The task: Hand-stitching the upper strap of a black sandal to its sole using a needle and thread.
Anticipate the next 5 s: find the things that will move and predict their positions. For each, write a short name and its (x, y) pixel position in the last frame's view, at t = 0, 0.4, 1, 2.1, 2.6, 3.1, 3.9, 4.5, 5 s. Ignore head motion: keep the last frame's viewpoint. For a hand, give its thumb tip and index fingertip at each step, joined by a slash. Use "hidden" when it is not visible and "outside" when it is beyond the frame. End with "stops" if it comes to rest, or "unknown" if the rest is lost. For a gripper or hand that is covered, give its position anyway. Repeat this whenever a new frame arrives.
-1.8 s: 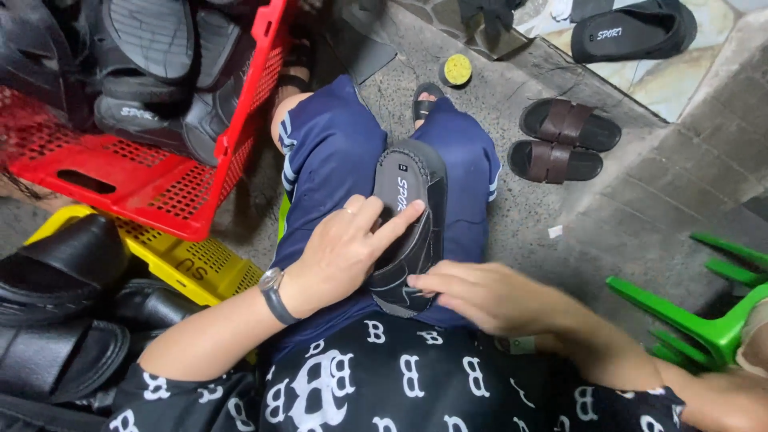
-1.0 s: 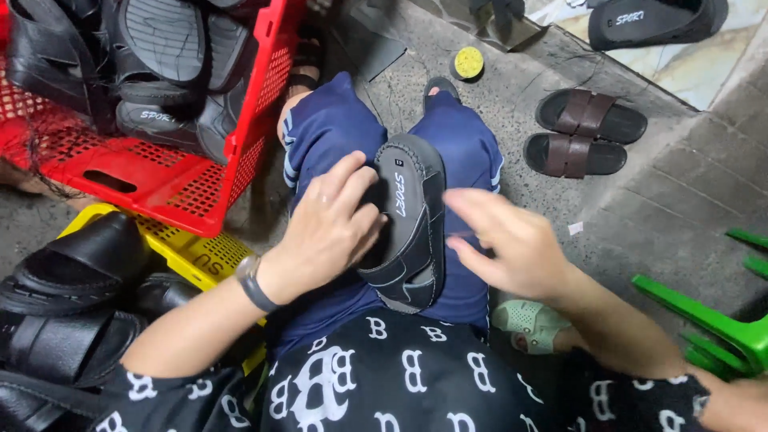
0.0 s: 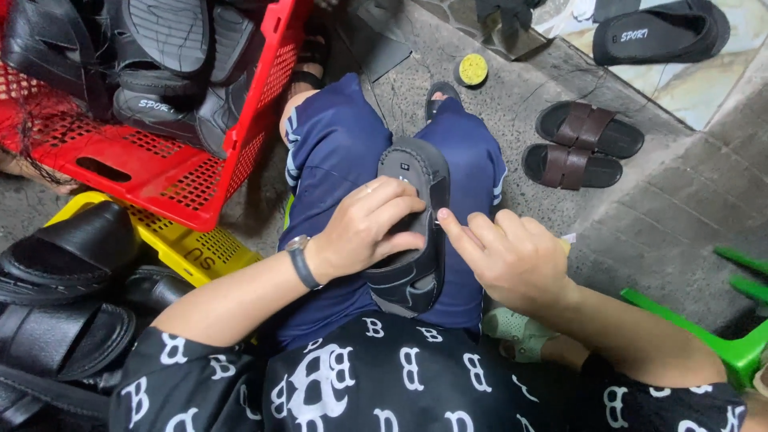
black SPORT sandal: (410, 228) (401, 234) (377, 228) (405, 234) (404, 233) (398, 223) (398, 220) (389, 226) (403, 220)
wooden-handled stitching awl: (470, 232) (474, 227) hidden (487, 243) (465, 250) (467, 238) (469, 220) (447, 229) (476, 226)
left hand: (430, 245)/(421, 208) (445, 255)/(430, 210) (410, 251)/(417, 252) (375, 221)/(399, 200) (374, 223)/(398, 210) (231, 109)/(231, 92) (385, 213)/(387, 158) (388, 235)/(388, 191) (380, 224)/(395, 194)
right hand: (468, 236)/(440, 216) (464, 235)/(451, 217) (460, 234)/(452, 222) (457, 244)/(460, 230) (457, 239)/(445, 229) unknown

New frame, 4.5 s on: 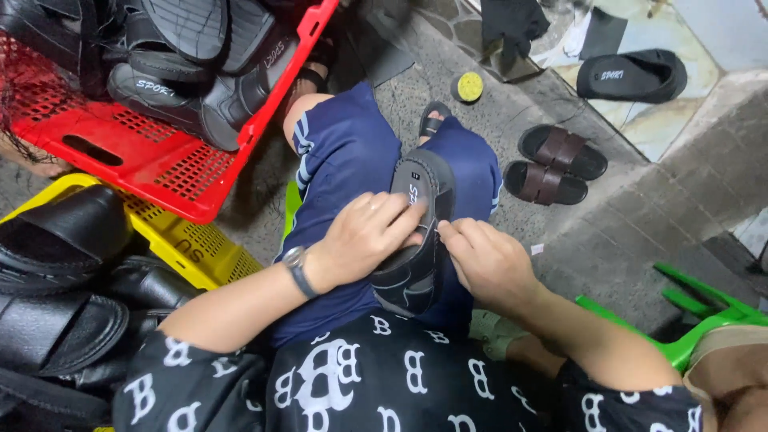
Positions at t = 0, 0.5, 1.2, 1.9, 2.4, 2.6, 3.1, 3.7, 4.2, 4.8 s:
black SPORT sandal: (415, 233) (422, 227) (419, 232) (419, 232) (424, 229) (424, 229) (430, 226) (453, 216) (451, 216) (507, 244)
wooden-handled stitching awl: (466, 238) (495, 237) (546, 289) (485, 233) (492, 225) (493, 225) (479, 225) (492, 233) (484, 227) (554, 265)
left hand: (421, 243)/(422, 202) (405, 231)/(422, 204) (336, 202)/(370, 178) (413, 181)/(423, 206) (430, 233)/(438, 206) (439, 241)/(439, 207) (455, 248)/(448, 204) (455, 248)/(470, 185) (453, 250)/(469, 183) (485, 300)/(509, 213)
right hand: (451, 240)/(436, 220) (497, 241)/(468, 221) (585, 272)/(577, 268) (476, 217)/(460, 204) (487, 231)/(457, 215) (487, 232)/(457, 215) (466, 230)/(457, 215) (488, 233)/(474, 218) (480, 232)/(466, 216) (538, 252)/(541, 248)

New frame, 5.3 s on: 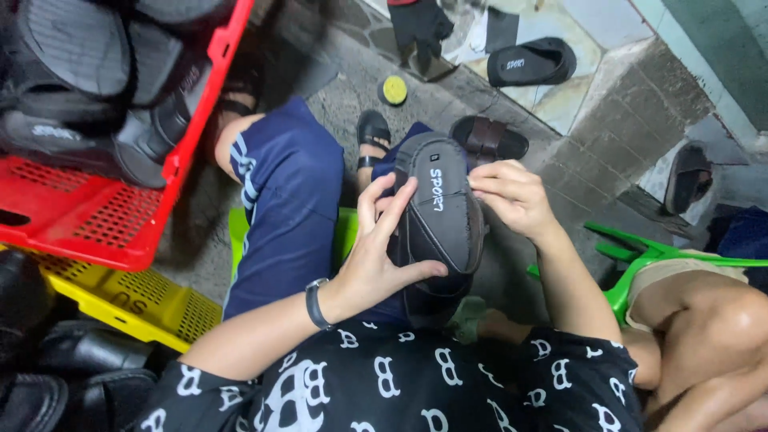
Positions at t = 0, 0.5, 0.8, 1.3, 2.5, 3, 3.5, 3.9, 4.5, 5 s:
black SPORT sandal: (437, 224) (445, 230) (447, 231) (394, 249) (373, 231) (375, 236) (367, 228) stops
wooden-handled stitching awl: (482, 194) (488, 184) (499, 189) (452, 253) (472, 212) (428, 232) (431, 225) (433, 218) (435, 215) (420, 219)
thin stitching thread: hidden hidden hidden hidden (414, 216) (400, 227) (239, 166) hidden hidden hidden
left hand: (445, 274)/(414, 179) (442, 265)/(407, 174) (441, 267)/(416, 177) (372, 271)/(394, 204) (370, 223)/(387, 197) (369, 231)/(388, 208) (196, 139)/(211, 117) (375, 206)/(381, 229) (382, 233)/(389, 186) (382, 233)/(371, 198)
right hand: (473, 190)/(468, 183) (470, 180)/(462, 173) (476, 185)/(468, 177) (439, 254)/(430, 238) (471, 223)/(429, 209) (416, 229)/(407, 216) unknown

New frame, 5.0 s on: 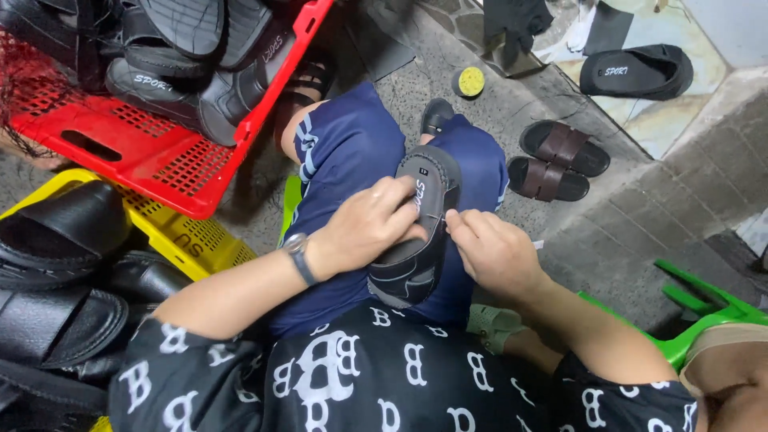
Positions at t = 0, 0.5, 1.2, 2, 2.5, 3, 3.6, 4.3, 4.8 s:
wooden-handled stitching awl: (472, 230) (495, 236) (488, 233) (482, 230) (492, 222) (473, 225) (487, 227) (516, 236) (487, 244)
thin stitching thread: hidden (427, 224) hidden hidden hidden hidden (424, 204) (454, 229) (442, 229)
left hand: (430, 240)/(425, 202) (416, 222)/(426, 196) (333, 203)/(365, 170) (382, 143)/(379, 168) (438, 235)/(440, 201) (450, 239)/(435, 207) (424, 228)/(435, 202) (414, 220)/(438, 197) (426, 226)/(428, 218)
right hand: (458, 234)/(447, 217) (498, 233)/(469, 212) (527, 278)/(523, 276) (469, 226)/(450, 199) (485, 228)/(456, 209) (463, 232)/(451, 215) (480, 232)/(463, 211) (481, 231)/(486, 220) (481, 225)/(473, 224)

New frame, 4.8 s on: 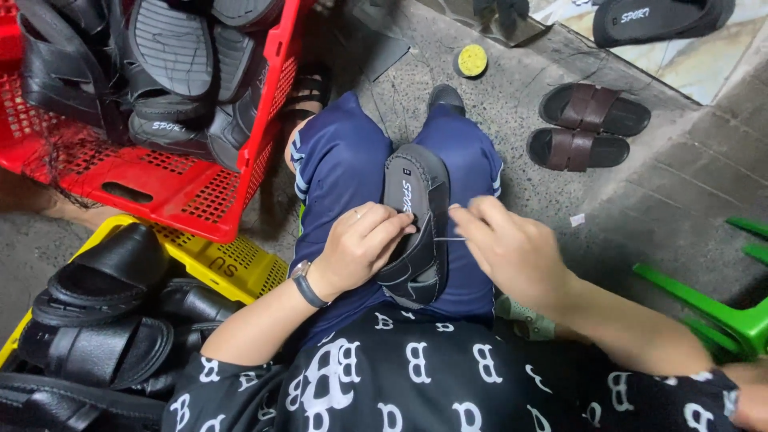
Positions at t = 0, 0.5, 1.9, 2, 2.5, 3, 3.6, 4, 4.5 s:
wooden-handled stitching awl: (480, 238) hidden (482, 207) (483, 206) (462, 210) (461, 211) (475, 225) (534, 208) (486, 219)
thin stitching thread: (430, 228) (370, 192) (369, 189) (372, 192) (391, 196) (409, 200) (436, 221) (444, 217) (406, 215)
left hand: (411, 228)/(413, 219) (224, 127)/(230, 124) (249, 135)/(247, 119) (272, 151)/(270, 124) (423, 228)/(419, 188) (406, 215)/(410, 196) (436, 239)/(423, 171) (374, 200)/(362, 187) (407, 222)/(393, 237)

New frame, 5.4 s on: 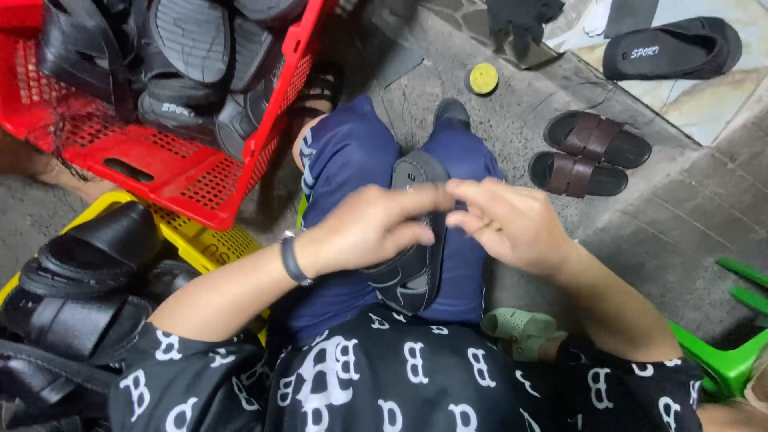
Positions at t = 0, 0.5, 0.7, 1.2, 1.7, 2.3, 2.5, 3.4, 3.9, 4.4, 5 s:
black SPORT sandal: (410, 233) (405, 233) (404, 232) (393, 232) (407, 232) stops
wooden-handled stitching awl: (490, 223) (482, 216) (476, 218) (465, 217) (478, 213) (463, 216) (462, 214) (471, 226) (453, 232) (460, 222) (468, 209)
thin stitching thread: hidden hidden hidden hidden hidden (411, 216) (413, 212) (438, 225) (419, 224) (409, 205) hidden
left hand: (424, 225)/(442, 199) (408, 222)/(409, 193) (424, 226)/(421, 192) (398, 237)/(406, 242) (418, 233)/(416, 216) (411, 231)/(401, 205) (407, 219)/(393, 189) (394, 234)/(402, 175) (420, 242)/(426, 184) (305, 132)/(304, 113) (423, 212)/(440, 189)
right hand: (455, 222)/(449, 188) (474, 224)/(447, 209) (470, 221)/(443, 209) (454, 223)/(435, 201) (479, 223)/(443, 205) (462, 228)/(435, 206) (459, 228)/(444, 207) (446, 231)/(440, 229) (430, 230)/(421, 231) (608, 178)/(582, 196) (449, 214)/(438, 189)

